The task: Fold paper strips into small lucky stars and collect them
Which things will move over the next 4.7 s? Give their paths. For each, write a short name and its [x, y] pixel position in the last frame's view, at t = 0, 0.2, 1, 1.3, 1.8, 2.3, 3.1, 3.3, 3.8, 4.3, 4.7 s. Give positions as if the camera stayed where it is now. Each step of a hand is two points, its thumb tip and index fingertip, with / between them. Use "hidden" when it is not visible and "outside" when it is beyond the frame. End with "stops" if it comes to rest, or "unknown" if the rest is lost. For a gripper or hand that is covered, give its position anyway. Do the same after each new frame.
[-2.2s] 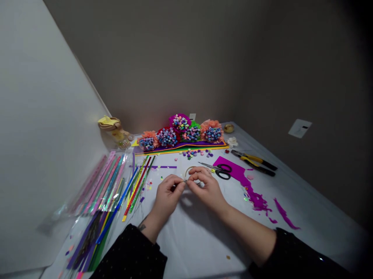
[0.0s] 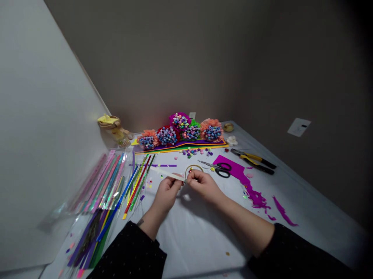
iridescent pale paper strip: [173, 176] [178, 191] [184, 184] [185, 182] [180, 175] [184, 180] [190, 199] [189, 197] [185, 184] [184, 185] [186, 180]
left hand: [183, 180]/[183, 182] [184, 180]/[182, 185] [182, 181]/[183, 185] [183, 182]/[184, 187] [184, 181]/[184, 186] [184, 182]/[183, 187] [185, 189]/[185, 195] [184, 190]/[185, 195] [183, 183]/[184, 188] [183, 185]/[188, 182] [183, 184]/[185, 180]
right hand: [189, 180]/[190, 184] [190, 182]/[191, 185] [186, 183]/[188, 185] [187, 182]/[189, 184] [189, 180]/[190, 184] [188, 182]/[189, 184] [191, 190]/[191, 193] [189, 190]/[190, 193] [185, 186]/[188, 188] [185, 185]/[189, 188] [189, 181]/[190, 185]

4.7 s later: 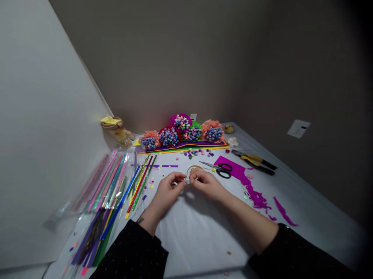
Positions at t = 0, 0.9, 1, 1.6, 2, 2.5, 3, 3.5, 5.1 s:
left hand: [185, 183]/[186, 180] [187, 182]/[188, 185] [186, 182]/[187, 186] [186, 182]/[185, 187] [187, 182]/[187, 189] [183, 181]/[184, 187] [186, 183]/[190, 180] [187, 180]/[189, 178] [182, 180]/[181, 182]

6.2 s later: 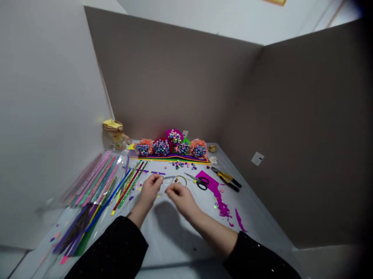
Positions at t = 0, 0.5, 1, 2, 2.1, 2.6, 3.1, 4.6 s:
iridescent pale paper strip: [168, 177] [168, 181] [171, 184] [170, 187] stops
left hand: [163, 179]/[162, 181] [165, 183]/[166, 186] [170, 185]/[169, 190] [169, 188]/[167, 191] [168, 187]/[166, 191] [168, 189]/[173, 186] [168, 188]/[169, 191] [168, 187]/[169, 189]
right hand: [164, 192]/[163, 197] [171, 184]/[170, 186] [174, 183]/[173, 187] [172, 186]/[172, 190] stops

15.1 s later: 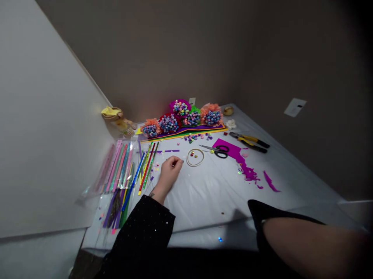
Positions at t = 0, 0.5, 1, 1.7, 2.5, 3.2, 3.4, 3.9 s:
left hand: [181, 161]/[181, 165] [182, 161]/[181, 165] [184, 164]/[185, 161] stops

